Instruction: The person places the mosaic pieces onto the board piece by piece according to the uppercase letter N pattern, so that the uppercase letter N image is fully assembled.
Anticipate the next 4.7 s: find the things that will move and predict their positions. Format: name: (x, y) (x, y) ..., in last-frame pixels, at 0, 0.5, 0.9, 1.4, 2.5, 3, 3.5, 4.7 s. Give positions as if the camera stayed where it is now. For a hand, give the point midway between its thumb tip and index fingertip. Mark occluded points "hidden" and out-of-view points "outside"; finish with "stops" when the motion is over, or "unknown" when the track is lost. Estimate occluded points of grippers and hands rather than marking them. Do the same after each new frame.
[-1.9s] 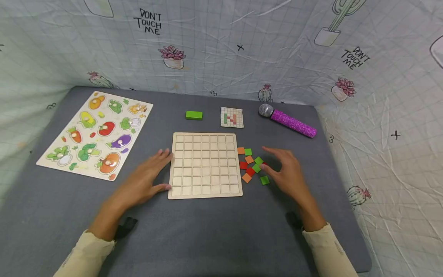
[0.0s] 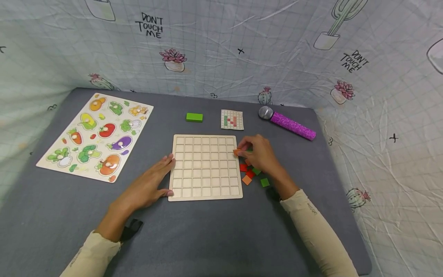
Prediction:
orange square mosaic tile: (237, 152) (220, 155) (214, 156) stops
orange square mosaic tile: hidden hidden hidden hidden (248, 162) (250, 161) (243, 161) (215, 165)
right hand: (235, 152) (220, 154) (215, 155) (214, 155) (247, 162) (247, 162) (243, 160) (216, 163)

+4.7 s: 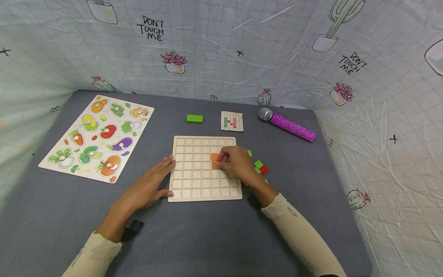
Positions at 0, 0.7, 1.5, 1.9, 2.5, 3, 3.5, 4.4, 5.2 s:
orange square mosaic tile: (246, 181) (246, 181) (246, 181) (246, 181) (248, 181) (237, 177) (220, 175) (215, 174) (215, 174)
right hand: (216, 164) (214, 165) (238, 176) (243, 182) (244, 182) (236, 177) (221, 174) (216, 173) (240, 168)

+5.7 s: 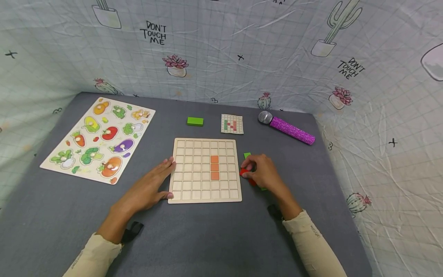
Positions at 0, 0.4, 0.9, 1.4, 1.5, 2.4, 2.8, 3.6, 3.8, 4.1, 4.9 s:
red square mosaic tile: (244, 172) (235, 175) (218, 184) stops
red square mosaic tile: (252, 182) (252, 182) (252, 182) (252, 182) (252, 182) (253, 180) (253, 182) (229, 180) (218, 179) (211, 177) (205, 176)
right hand: (241, 172) (234, 175) (219, 182) (216, 186) (216, 186) (249, 183) (248, 183) (230, 179) (219, 178) (211, 176) (206, 177)

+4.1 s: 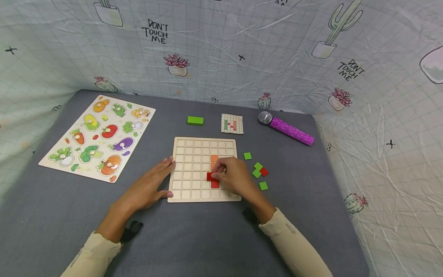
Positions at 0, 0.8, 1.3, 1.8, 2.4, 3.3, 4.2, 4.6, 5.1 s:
red square mosaic tile: (264, 172) (264, 172) (264, 172) (264, 171) (264, 171) (257, 172) (218, 175) (205, 171) (196, 167)
right hand: (211, 175) (206, 176) (219, 175) (248, 174) (265, 172) (255, 172) (218, 175) (206, 170) (197, 166)

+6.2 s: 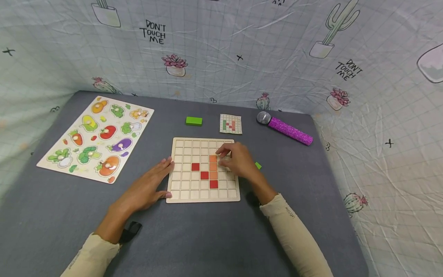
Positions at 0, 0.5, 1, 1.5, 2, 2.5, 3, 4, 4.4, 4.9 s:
green square mosaic tile: hidden (245, 155) (245, 157) (243, 157) (226, 156) (206, 158) (191, 158) (187, 159) stops
right hand: (216, 159) (240, 154) (242, 157) (240, 156) (226, 154) (207, 156) (192, 158) (190, 158) (201, 160) (225, 163)

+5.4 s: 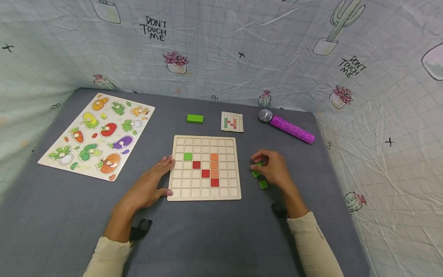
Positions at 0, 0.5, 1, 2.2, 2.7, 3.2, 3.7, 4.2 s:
green square mosaic tile: (258, 163) (257, 163) (252, 164) (207, 162) (191, 165) (187, 164) stops
right hand: (251, 163) (258, 163) (252, 162) (208, 162) (192, 164) (188, 164) (190, 165) (207, 164)

